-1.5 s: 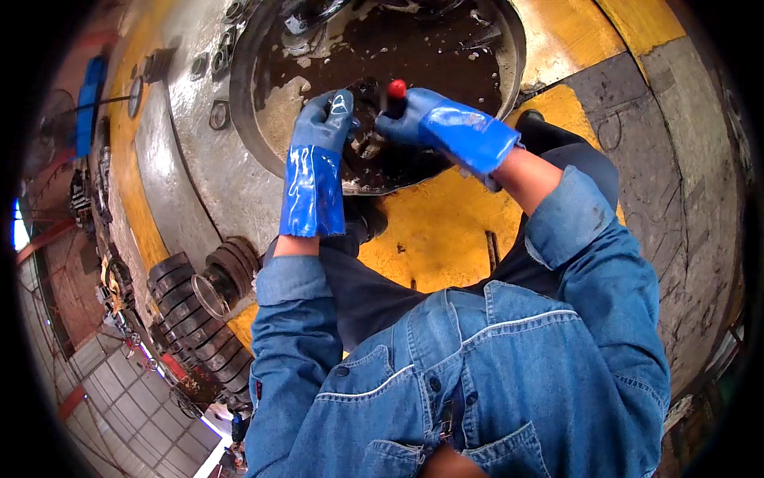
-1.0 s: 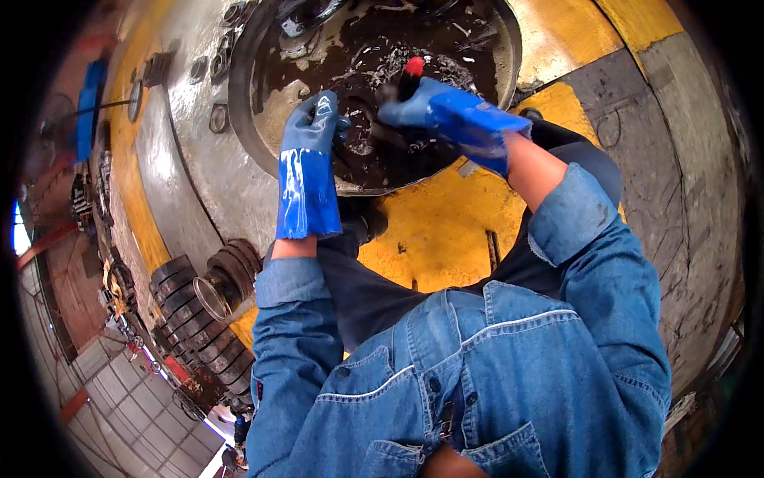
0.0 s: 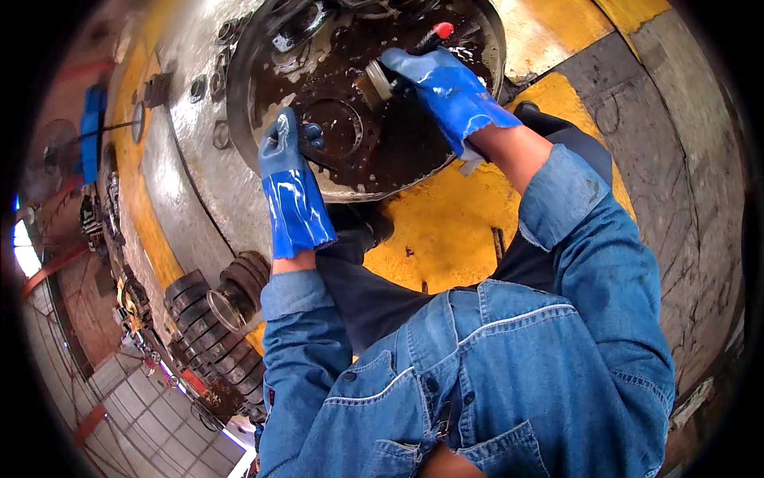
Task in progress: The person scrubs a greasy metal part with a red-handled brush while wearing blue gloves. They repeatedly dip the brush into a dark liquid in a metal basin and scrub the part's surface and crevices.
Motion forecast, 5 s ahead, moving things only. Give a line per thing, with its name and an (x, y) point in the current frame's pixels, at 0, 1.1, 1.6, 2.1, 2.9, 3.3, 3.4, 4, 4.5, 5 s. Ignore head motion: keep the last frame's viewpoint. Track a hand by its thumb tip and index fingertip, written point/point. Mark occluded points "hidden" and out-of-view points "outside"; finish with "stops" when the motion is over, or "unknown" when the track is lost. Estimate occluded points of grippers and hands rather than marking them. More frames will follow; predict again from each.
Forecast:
brush with red-tipped black handle: (399, 67) (391, 88) (362, 114) (385, 79) (380, 63) (387, 121) (396, 119) (407, 120) (397, 94) (382, 65)
greasy metal part with ring-shaped collar: (333, 128) (357, 129) (346, 156) (357, 141) (355, 127) (348, 130) (351, 130) (351, 131) (339, 131) (358, 135)
left hand: (287, 112)/(296, 111) (344, 134)/(319, 91) (305, 134)/(321, 133) (319, 127)/(326, 125) (322, 141)/(311, 119) (316, 125)/(322, 116) (307, 123)/(321, 115) (313, 125)/(323, 118) (305, 130)/(314, 123) (311, 121)/(328, 123)
right hand: (389, 57)/(395, 75) (369, 104)/(382, 111) (342, 125)/(350, 130) (366, 87)/(375, 94) (370, 61)/(372, 79) (374, 131)/(385, 133) (393, 126)/(407, 128) (395, 126)/(410, 134) (380, 96)/(394, 103) (372, 73)/(373, 92)

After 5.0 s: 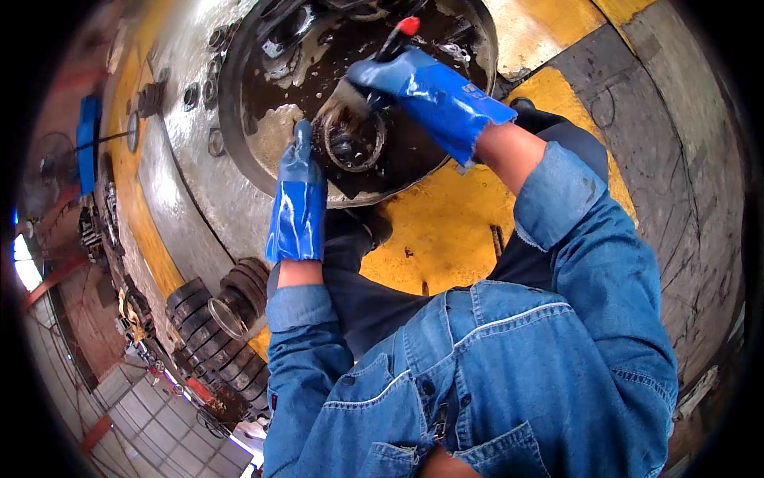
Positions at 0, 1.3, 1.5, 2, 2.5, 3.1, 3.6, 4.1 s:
brush with red-tipped black handle: (372, 67) (400, 89) (368, 123) (383, 120) (370, 132) (356, 88) (353, 102) (389, 171)
greasy metal part with ring-shaped collar: (352, 137) (329, 131) (345, 138) (350, 140) (347, 143) stops
left hand: (304, 126)/(321, 127) (289, 137)/(297, 125) (311, 129)/(312, 121) (320, 140)/(317, 131) (319, 136)/(318, 129) (291, 128)/(323, 121) (293, 130)/(323, 123) (306, 142)/(313, 131)
right hand: (363, 75)/(365, 95) (385, 91)/(390, 96) (356, 124)/(345, 111) (373, 135)/(373, 135) (362, 149)/(371, 145) (340, 97)/(349, 101) (331, 112)/(328, 108) (392, 170)/(380, 174)

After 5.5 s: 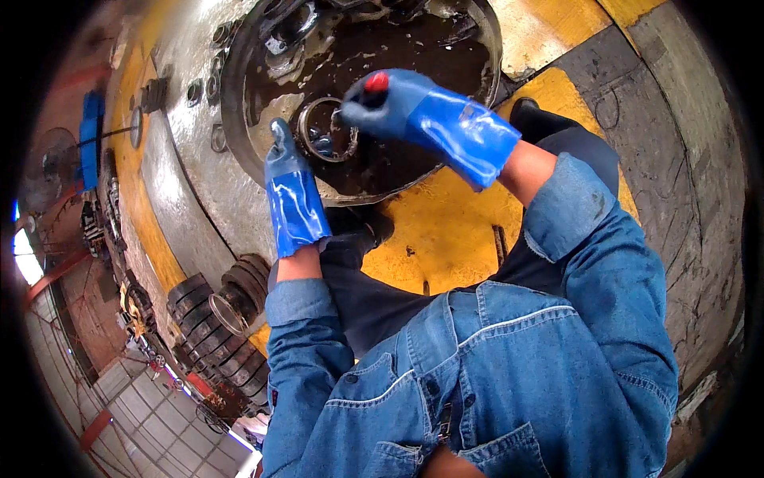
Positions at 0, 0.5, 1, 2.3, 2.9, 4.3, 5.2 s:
brush with red-tipped black handle: (363, 100) (389, 101) (380, 102) (385, 112) (366, 129) (400, 86) (416, 77)
greasy metal part with ring-shaped collar: (327, 130) (348, 115) (354, 126) (351, 129) (355, 139) (362, 146) (335, 116)
left hand: (286, 121)/(312, 128) (314, 116)/(329, 126) (327, 137)/(334, 148) (320, 126)/(321, 120) (311, 116)/(340, 120) (318, 112)/(322, 130) (276, 116)/(299, 110)
right hand: (348, 110)/(355, 103) (376, 104)/(366, 105) (365, 121)/(367, 133) (370, 117)/(370, 129) (363, 138)/(378, 130) (383, 86)/(399, 92) (400, 72)/(405, 88)

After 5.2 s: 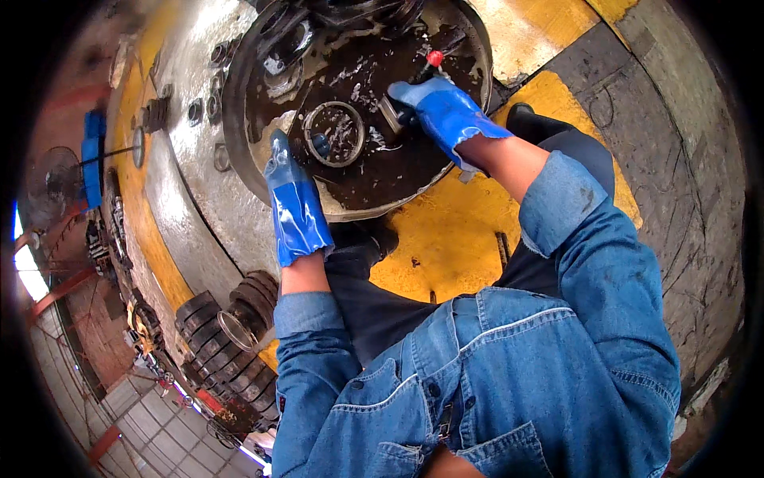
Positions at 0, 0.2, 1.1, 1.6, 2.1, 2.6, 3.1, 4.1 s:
brush with red-tipped black handle: (408, 92) (363, 88) (377, 119) (357, 113) (351, 107) (371, 70) (357, 95) (379, 78)
greasy metal part with ring-shaped collar: (333, 134) (334, 138) (348, 140) (350, 140) (352, 140) (353, 140) (319, 129) (320, 134)
left hand: (275, 137)/(298, 130) (281, 138)/(300, 130) (308, 127)/(326, 131) unknown
right hand: (393, 88)/(399, 103) (347, 103)/(353, 101) (371, 113)/(356, 115) (342, 125)/(336, 128) (333, 116)/(340, 126) (376, 76)/(354, 71) (345, 104)/(345, 102) (364, 80)/(371, 72)

